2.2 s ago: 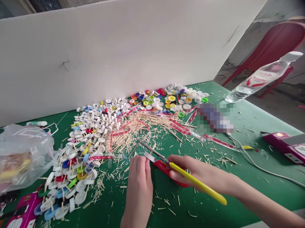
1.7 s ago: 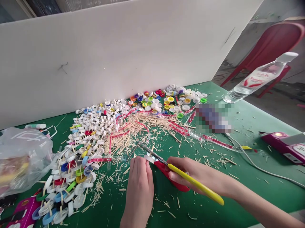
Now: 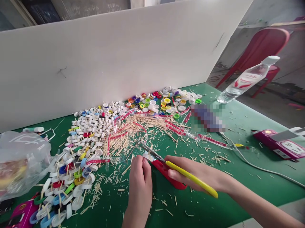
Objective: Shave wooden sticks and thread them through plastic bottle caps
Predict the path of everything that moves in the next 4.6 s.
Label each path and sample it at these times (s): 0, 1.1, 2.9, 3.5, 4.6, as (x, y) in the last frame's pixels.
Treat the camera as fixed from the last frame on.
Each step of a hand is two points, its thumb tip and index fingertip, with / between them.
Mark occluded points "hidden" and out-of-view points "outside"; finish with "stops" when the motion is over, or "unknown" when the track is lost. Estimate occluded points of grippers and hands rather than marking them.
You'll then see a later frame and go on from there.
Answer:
scissors with red and yellow handles: (171, 165) (172, 169) (156, 151) (158, 151) (161, 157)
right hand: (166, 174)/(169, 174) (165, 178)/(169, 174) (152, 156)/(159, 147) (153, 156)/(160, 146) (158, 158)/(165, 153)

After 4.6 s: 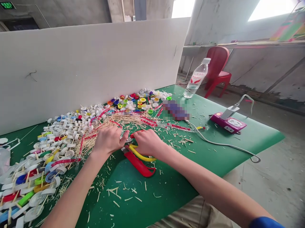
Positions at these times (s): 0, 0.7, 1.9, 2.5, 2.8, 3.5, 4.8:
scissors with red and yellow handles: (133, 146) (133, 148) (136, 132) (137, 132) (137, 132) (138, 135) (136, 142)
left hand: (127, 131)/(119, 137) (126, 129)/(120, 139) (121, 127)/(124, 129) (120, 126)/(125, 127) (121, 126)/(124, 130) (121, 128)/(125, 132) (130, 136)/(121, 134)
right hand: (130, 146)/(138, 142) (125, 148)/(137, 143) (127, 138)/(132, 130) (128, 136)/(133, 133) (129, 137)/(136, 135) (128, 139)/(136, 136) (133, 141)/(135, 135)

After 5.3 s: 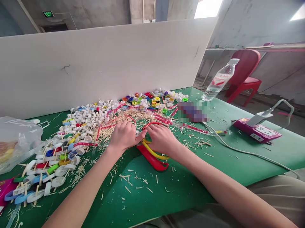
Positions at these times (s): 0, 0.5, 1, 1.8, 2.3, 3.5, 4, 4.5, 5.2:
scissors with red and yellow handles: (145, 139) (145, 142) (145, 141) (145, 136) (150, 128) (150, 130) (151, 130) (152, 127) (156, 118)
white bottle cap on a short stick: hidden hidden hidden hidden (122, 126) (92, 121) (94, 124) (96, 124) hidden
left hand: (147, 131)/(132, 131) (141, 128)/(133, 134) (138, 126)/(132, 133) (119, 112)/(121, 108) (122, 118)/(119, 122) (95, 121)/(93, 118) (94, 126)/(97, 124) (96, 126)/(99, 123) (99, 118)/(99, 120)
right hand: (148, 139)/(148, 135) (145, 142)/(148, 138) (145, 141)/(148, 137) (140, 136)/(152, 135) (148, 130)/(157, 132) (149, 131)/(158, 132) (149, 131)/(158, 132) (150, 129)/(158, 129) (160, 121)/(159, 117)

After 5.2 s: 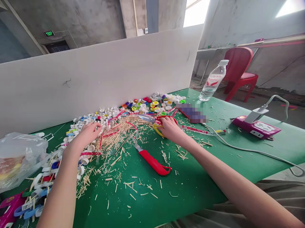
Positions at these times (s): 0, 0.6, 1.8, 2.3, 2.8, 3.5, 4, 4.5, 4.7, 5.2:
red-handled knife: (152, 161) (152, 161) (152, 161) (152, 161) (152, 161) (153, 161) (160, 148) (158, 148) (157, 148) (155, 148)
long wooden stick: hidden hidden hidden hidden hidden (107, 116) (126, 159) (131, 173) (131, 176) (132, 183)
left hand: (100, 127)/(101, 128) (101, 128)/(101, 130) (100, 129)/(99, 132) (103, 129)/(103, 132) (109, 125)/(106, 130) (114, 111)/(117, 114) (128, 136)/(129, 133) (135, 147)/(134, 147) (136, 146)/(133, 150) (145, 149)/(141, 150)
right hand: (159, 125)/(158, 121) (180, 112)/(178, 106) (160, 121)/(160, 119) (162, 120)/(161, 121) (165, 110)/(159, 112) (138, 153)/(138, 147) (150, 143)/(149, 141) (140, 141)/(142, 140) (137, 143)/(140, 143) (138, 145)/(142, 146)

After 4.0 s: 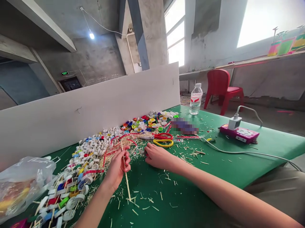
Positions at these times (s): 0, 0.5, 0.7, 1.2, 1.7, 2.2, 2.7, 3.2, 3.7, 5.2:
red-handled knife: (158, 161) (156, 162) (155, 162) (153, 162) (153, 163) (154, 160) stops
long wooden stick: (126, 172) (131, 186) (131, 188) (131, 194) (131, 196) (130, 196) (130, 196) (130, 195) (130, 196) (128, 196)
left hand: (127, 149)/(128, 147) (133, 160)/(132, 160) (134, 158)/(132, 162) (141, 158)/(139, 163) (141, 158)/(139, 165) stops
right hand: (147, 157)/(147, 155) (138, 154)/(140, 154) (135, 156)/(139, 157) (136, 158)/(140, 159) (138, 160)/(141, 160) (140, 159)/(142, 158) (137, 161)/(141, 161) stops

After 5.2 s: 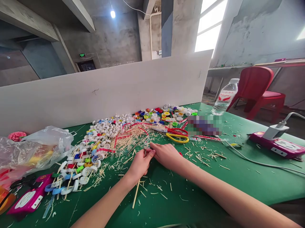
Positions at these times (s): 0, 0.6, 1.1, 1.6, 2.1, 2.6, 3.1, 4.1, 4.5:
red-handled knife: (164, 153) (167, 156) (170, 155) (165, 151) (165, 152) (166, 154) (170, 155) (163, 151) (163, 153)
right hand: (151, 151)/(153, 151) (157, 152)/(156, 151) (154, 147)/(158, 148) (150, 148)/(155, 149) (152, 150)/(153, 149) (154, 150)/(155, 150) (155, 146)/(160, 148) (150, 147)/(152, 148) (150, 148)/(149, 148)

